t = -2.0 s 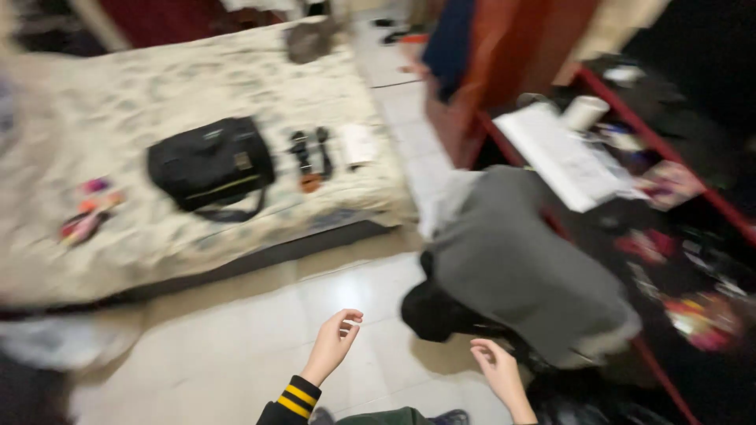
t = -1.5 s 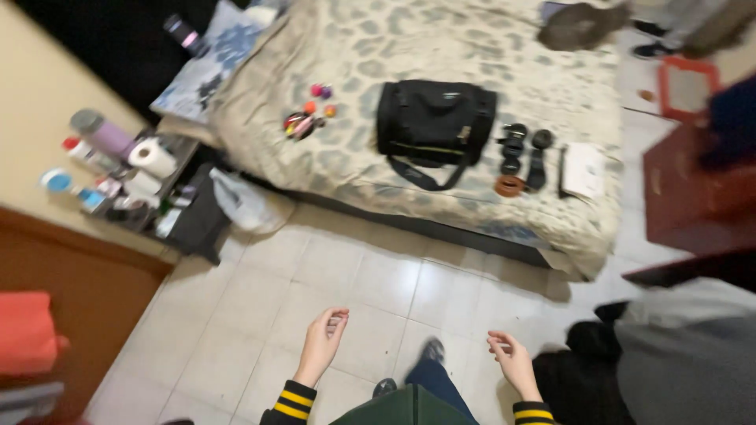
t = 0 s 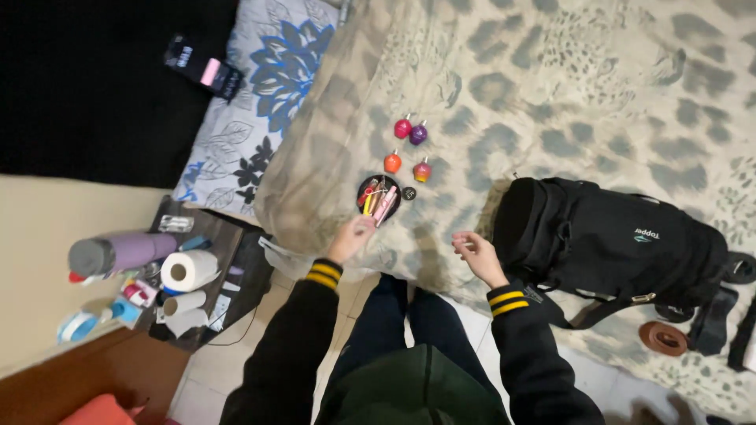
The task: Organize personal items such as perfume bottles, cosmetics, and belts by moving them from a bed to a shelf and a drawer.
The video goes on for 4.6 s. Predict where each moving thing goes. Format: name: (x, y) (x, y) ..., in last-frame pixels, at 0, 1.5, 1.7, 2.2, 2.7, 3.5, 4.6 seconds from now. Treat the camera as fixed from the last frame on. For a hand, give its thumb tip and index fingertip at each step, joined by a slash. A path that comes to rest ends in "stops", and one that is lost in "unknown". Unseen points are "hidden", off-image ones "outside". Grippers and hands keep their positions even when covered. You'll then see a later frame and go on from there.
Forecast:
orange round perfume bottle: (392, 163) (399, 137) (401, 125) (456, 155) (533, 306) outside outside
purple and yellow round perfume bottle: (422, 171) (423, 156) (446, 149) (491, 198) (561, 359) outside outside
left hand: (374, 230)/(373, 219) (405, 144)/(401, 117) (407, 134)/(402, 101) (459, 172)/(465, 125) (525, 326)/(566, 296) outside outside
right hand: (456, 243)/(453, 236) (417, 161)/(433, 132) (437, 158)/(455, 125) (476, 209)/(512, 175) (538, 359)/(598, 358) outside outside

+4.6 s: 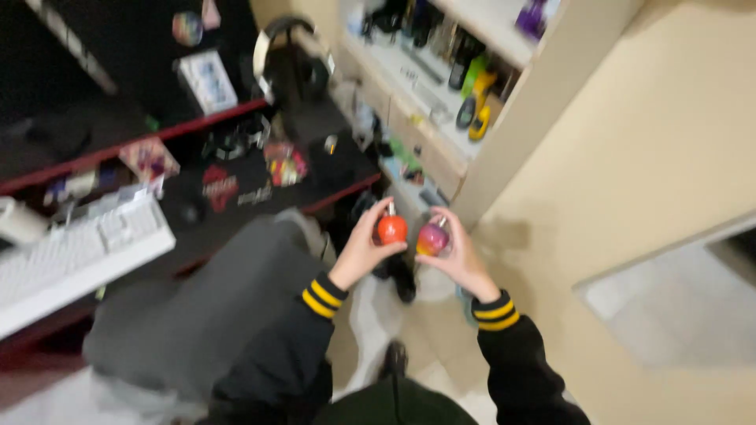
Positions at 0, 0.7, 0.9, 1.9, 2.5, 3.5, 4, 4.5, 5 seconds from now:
orange round perfume bottle: (392, 228) (428, 24) outside outside outside outside outside outside outside
purple and yellow round perfume bottle: (432, 238) (458, 58) (458, 26) outside outside outside outside outside outside
left hand: (404, 246)/(391, 199) (436, 42)/outside (442, 15)/outside outside outside (510, 4)/outside (515, 1)/outside (519, 1)/outside (521, 2)/outside
right hand: (417, 262)/(432, 213) (439, 77)/(461, 45) (441, 42)/(464, 10) outside (538, 6)/outside (509, 2)/outside outside outside outside

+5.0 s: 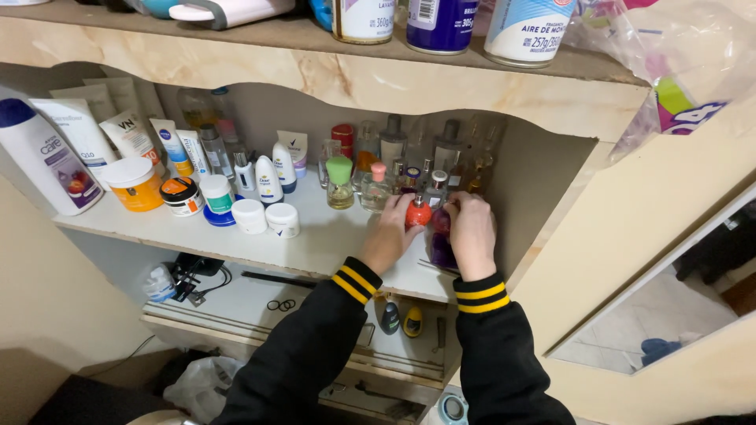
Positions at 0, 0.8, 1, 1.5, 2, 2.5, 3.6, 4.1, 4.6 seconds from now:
left hand: (421, 228)/(413, 195) (412, 239)/(403, 210) (387, 250)/(389, 238) outside outside outside unknown
right hand: (448, 205)/(452, 199) (424, 281)/(423, 267) (407, 323)/(404, 312) outside outside outside unknown

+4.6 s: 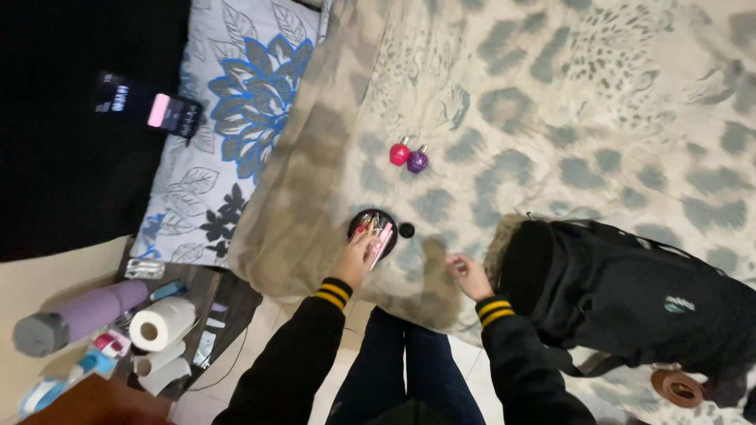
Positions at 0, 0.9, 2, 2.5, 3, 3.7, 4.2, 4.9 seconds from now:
pink-red round perfume bottle: (399, 153) (397, 156) (479, 301) outside outside outside outside outside
dark purple round perfume bottle: (417, 161) (412, 161) (517, 354) outside outside outside outside outside
left hand: (375, 248)/(377, 242) (403, 167)/(395, 145) (484, 326)/(496, 276) outside outside outside outside outside
right hand: (449, 267)/(447, 260) (406, 172)/(419, 138) (499, 365)/(551, 346) outside outside outside outside outside

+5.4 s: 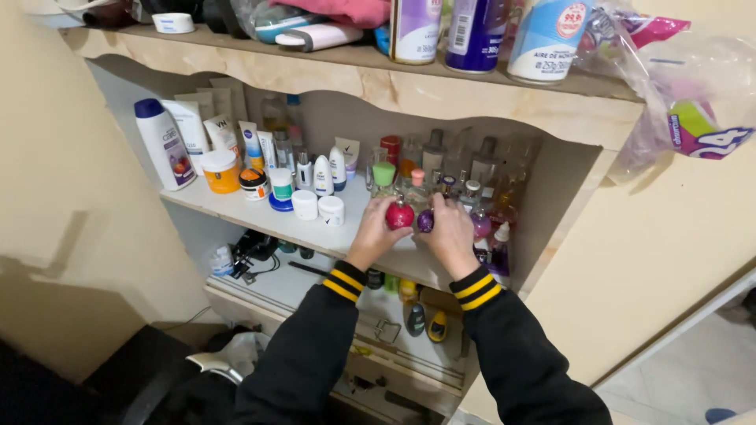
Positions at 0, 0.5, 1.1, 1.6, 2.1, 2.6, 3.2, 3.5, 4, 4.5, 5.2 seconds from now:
left hand: (409, 232)/(395, 198) (409, 231)/(398, 197) (407, 234)/(395, 199) (406, 225)/(395, 198) (406, 226)/(397, 199) (400, 235)/(391, 210) (364, 398)/(356, 378) outside outside unknown
right hand: (416, 236)/(432, 203) (416, 236)/(431, 203) (430, 207)/(434, 200) (430, 206)/(433, 199) (432, 205)/(438, 195) (410, 272)/(407, 264) (389, 391)/(380, 390) outside outside unknown

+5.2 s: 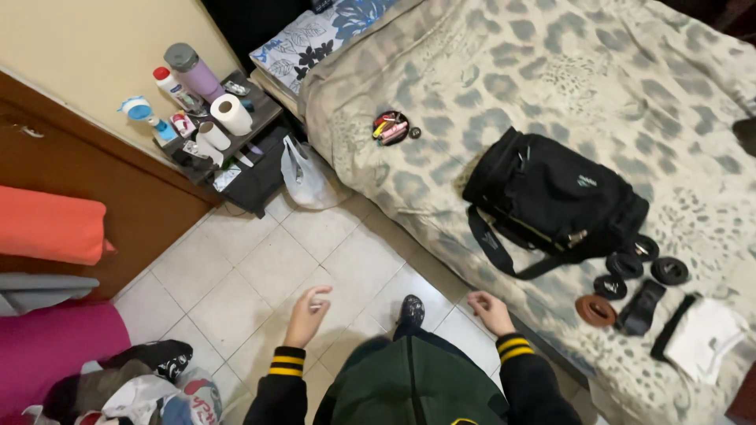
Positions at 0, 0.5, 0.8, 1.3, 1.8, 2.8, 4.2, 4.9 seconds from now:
eyelash curler with pink handles: hidden (393, 125) (393, 125) (393, 125) (398, 120) (435, 147) (434, 131) (434, 131)
left hand: (329, 302)/(330, 289) (331, 232)/(330, 223) (349, 179)/(352, 174) (381, 137)/(382, 131) (398, 122)/(396, 114) (396, 124)/(397, 116) (405, 132)/(386, 121) (393, 137)/(385, 123)
right hand: (470, 301)/(469, 296) (428, 213)/(426, 214) (415, 192)/(415, 194) (414, 178)/(412, 177) (418, 152)/(416, 150) (433, 147)/(439, 145) (409, 132)/(412, 125) (408, 135)/(411, 129)

